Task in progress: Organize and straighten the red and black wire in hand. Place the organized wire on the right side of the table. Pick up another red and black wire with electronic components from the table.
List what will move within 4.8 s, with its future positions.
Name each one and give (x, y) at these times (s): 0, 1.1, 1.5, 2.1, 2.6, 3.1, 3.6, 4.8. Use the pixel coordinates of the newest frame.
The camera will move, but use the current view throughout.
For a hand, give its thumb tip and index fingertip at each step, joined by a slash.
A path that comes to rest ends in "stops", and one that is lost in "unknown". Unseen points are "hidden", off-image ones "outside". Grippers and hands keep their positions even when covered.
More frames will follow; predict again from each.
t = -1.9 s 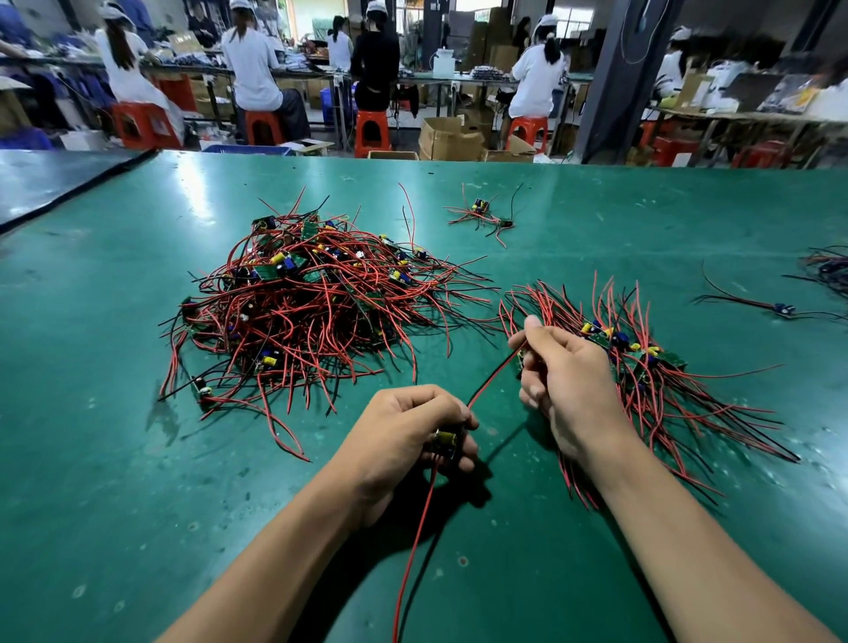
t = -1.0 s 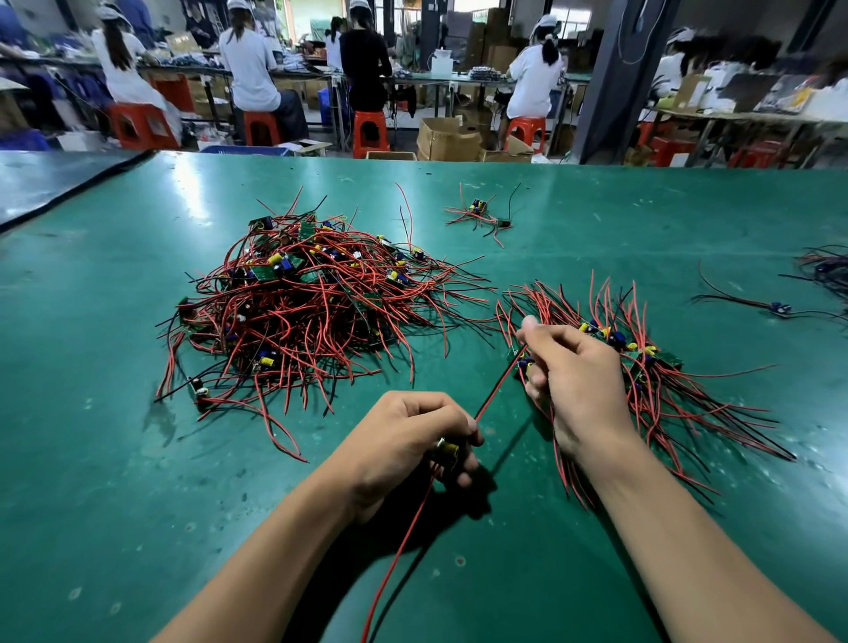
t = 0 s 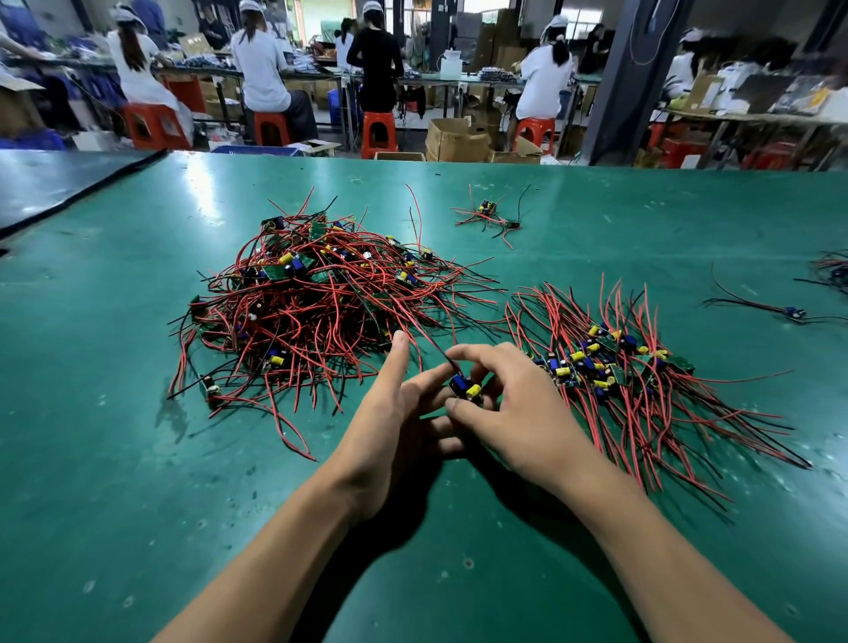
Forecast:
red and black wire with circuit board: (466, 388) (528, 365) stops
red and black wire with circuit board: hidden hidden hidden (484, 387) (552, 346) (457, 424) (458, 426) (470, 420)
left hand: (409, 335)/(473, 364) (408, 357)/(412, 338) (431, 376)/(436, 369) (476, 416)/(480, 405) (457, 386)/(455, 389) (477, 395)/(474, 402) (464, 391)/(484, 405) (465, 401)/(476, 401)
right hand: (443, 401)/(443, 354) (447, 399)/(447, 389) (460, 390)/(462, 378) (473, 359)/(459, 359) (559, 294)/(556, 317) (459, 351)/(449, 381) (456, 379)/(439, 385) (452, 377)/(463, 399)

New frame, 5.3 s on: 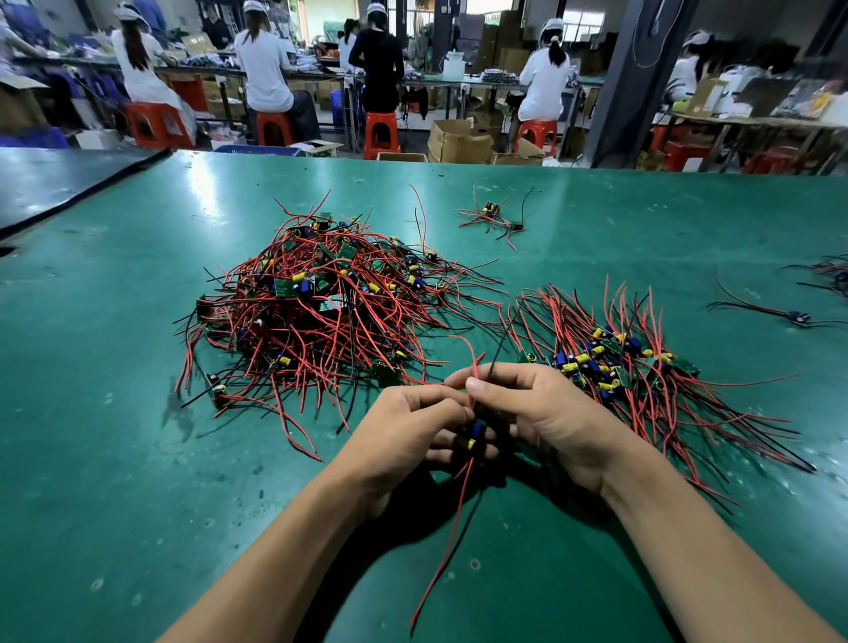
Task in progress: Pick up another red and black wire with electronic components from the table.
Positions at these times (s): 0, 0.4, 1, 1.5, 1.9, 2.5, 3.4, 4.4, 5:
red and black wire with circuit board: (474, 436) (465, 427) (463, 427) (457, 429) (456, 426) (456, 425) (454, 428) (455, 432) (460, 437)
left hand: (469, 415)/(488, 418) (470, 403)/(478, 410) (476, 408)/(479, 414) (471, 409)/(477, 413) (467, 407)/(472, 412) (468, 406)/(475, 413) (463, 401)/(471, 408) (470, 411)/(476, 417) (475, 417)/(477, 424)
right hand: (459, 387)/(446, 387) (464, 383)/(459, 378) (492, 345)/(490, 356) (515, 337)/(517, 337) (538, 328)/(523, 343) (540, 332)/(527, 354) (455, 383)/(441, 392) (511, 351)/(499, 354) (544, 317)/(537, 336)

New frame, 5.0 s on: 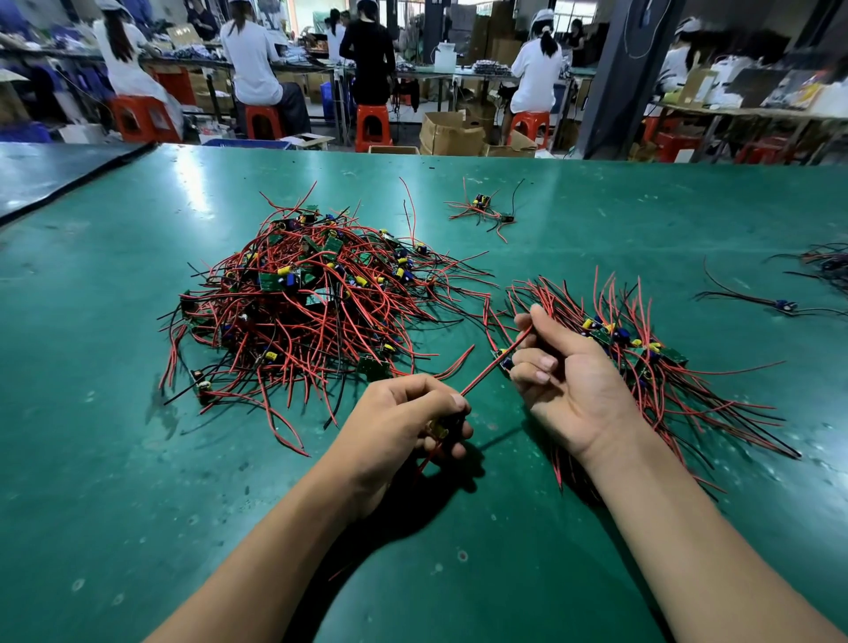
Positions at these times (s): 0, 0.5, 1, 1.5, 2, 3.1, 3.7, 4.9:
red and black wire with circuit board: (447, 427) (447, 407) (430, 338) (488, 316) (457, 410) (443, 410) stops
left hand: (461, 407)/(463, 414) (454, 381)/(459, 388) (420, 339)/(421, 322) (439, 362)/(445, 325) (469, 390)/(464, 388) (443, 387)/(459, 397) (447, 393)/(465, 409) (450, 389)/(463, 405)
right hand: (530, 306)/(523, 325) (538, 291)/(493, 318) (429, 385)/(426, 367) (499, 314)/(479, 336) (451, 361)/(445, 371) (442, 364)/(453, 377) (513, 316)/(514, 331) (522, 318)/(502, 324)

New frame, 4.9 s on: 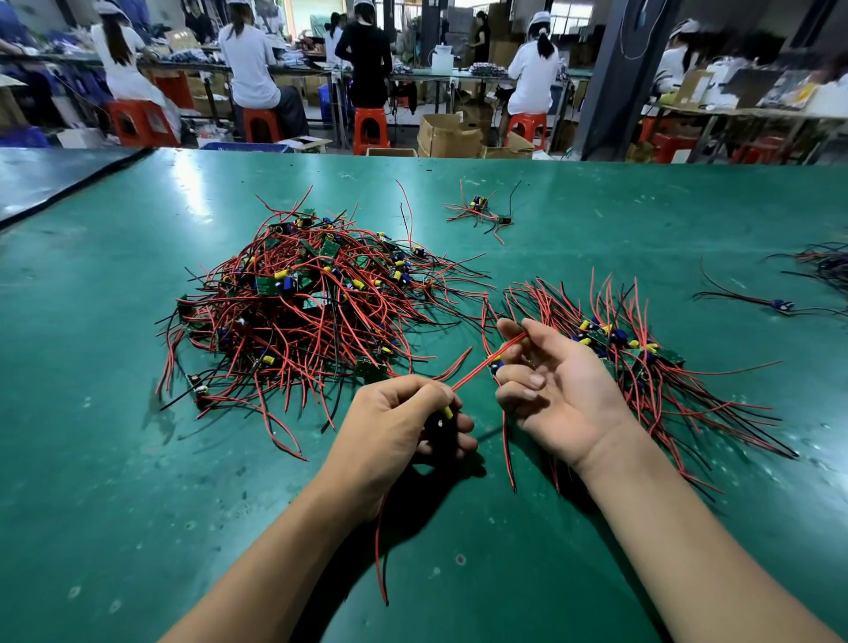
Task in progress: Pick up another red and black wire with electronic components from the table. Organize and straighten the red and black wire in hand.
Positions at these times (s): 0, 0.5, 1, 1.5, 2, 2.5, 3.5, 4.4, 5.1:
red and black wire with circuit board: (443, 419) (438, 402) (443, 372) (548, 357) hidden hidden hidden hidden hidden
red and black wire with circuit board: hidden hidden hidden (383, 353) (383, 353) (404, 353) (455, 341) (464, 356) (465, 402)
left hand: (447, 393)/(460, 409) (435, 367)/(455, 386) (384, 330)/(456, 346) (432, 387)/(433, 376) (441, 399)/(410, 406) (413, 413)/(417, 398) (459, 380)/(456, 370) (437, 360)/(465, 375) (461, 389)/(465, 393)
right hand: (518, 321)/(498, 328) (531, 304)/(482, 323) (428, 373)/(444, 355) (515, 349)/(527, 326) (483, 354)/(494, 377) (469, 366)/(483, 372) (466, 345)/(452, 316) (468, 336)/(451, 343) (446, 361)/(433, 374)

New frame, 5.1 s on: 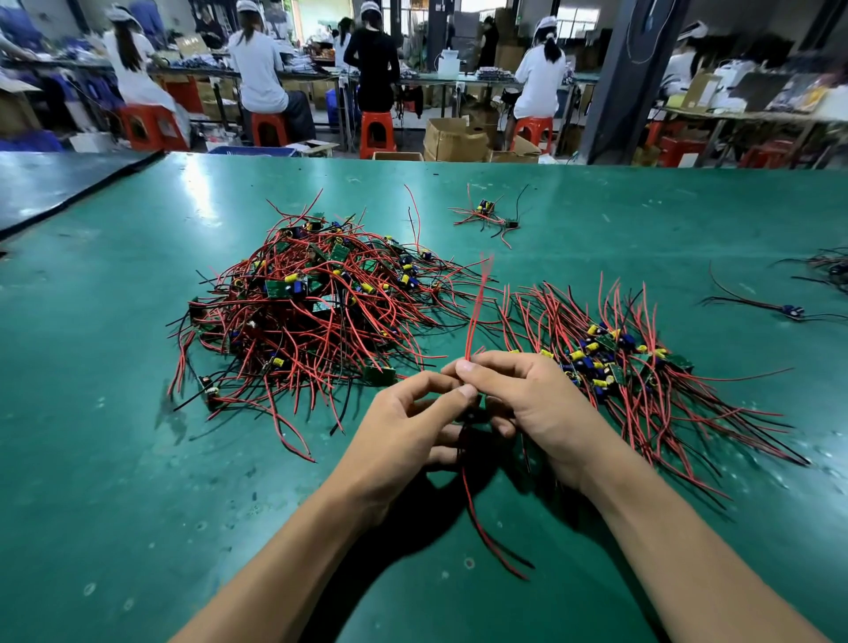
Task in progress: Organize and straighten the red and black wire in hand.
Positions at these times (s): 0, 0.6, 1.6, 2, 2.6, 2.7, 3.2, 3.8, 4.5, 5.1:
red and black wire with circuit board: (474, 406) (450, 420) (460, 438) (444, 381) (447, 346) (472, 336) (487, 417) (472, 430) (463, 432) (457, 433)
left hand: (470, 393)/(474, 398) (460, 395)/(475, 404) (481, 418)/(487, 425) (438, 362)/(447, 363) (444, 363)/(444, 342) (466, 390)/(459, 350) (483, 410)/(485, 411) (483, 420)/(490, 413) (469, 415)/(479, 423) (466, 413)/(475, 429)
right hand: (455, 365)/(442, 378) (453, 364)/(456, 382) (545, 311)/(535, 329) (469, 361)/(467, 367) (467, 338)/(479, 383) (492, 329)/(508, 373) (469, 382)/(497, 395) (457, 388)/(464, 398) (462, 368)/(454, 380) (503, 343)/(497, 340)

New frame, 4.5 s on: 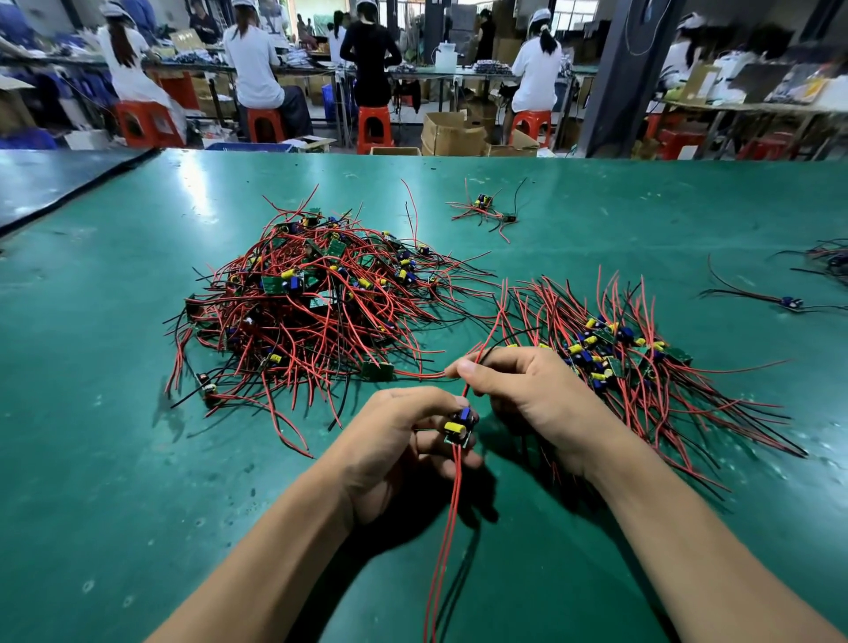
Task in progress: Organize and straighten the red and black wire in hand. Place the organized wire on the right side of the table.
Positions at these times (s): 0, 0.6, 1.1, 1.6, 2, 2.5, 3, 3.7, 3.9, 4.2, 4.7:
red and black wire with circuit board: (460, 427) (453, 427) (452, 431) (458, 420) (460, 438) (463, 432) (468, 411) (537, 329) (574, 331) hidden hidden
red and black wire with circuit board: (378, 371) (378, 371) (378, 371) (378, 371) (378, 371) (378, 371) (378, 371) (378, 371) (378, 371) (370, 375) (400, 375)
left hand: (466, 409)/(475, 418) (462, 408)/(471, 424) (465, 415)/(470, 425) (467, 402)/(472, 399) (474, 423)/(478, 429) (477, 418)/(476, 422) (453, 362)/(489, 397) (438, 377)/(444, 364) (428, 394)/(428, 354) (434, 394)/(436, 367) (424, 368)/(431, 357)
right hand: (458, 363)/(450, 374) (500, 337)/(494, 334) (519, 323)/(511, 339) (452, 379)/(433, 388) (517, 331)/(498, 349) (530, 318)/(511, 331) (502, 318)/(489, 345) (523, 326)/(530, 323) (549, 330)/(572, 320) (477, 359)/(477, 356) (446, 392)/(446, 372)

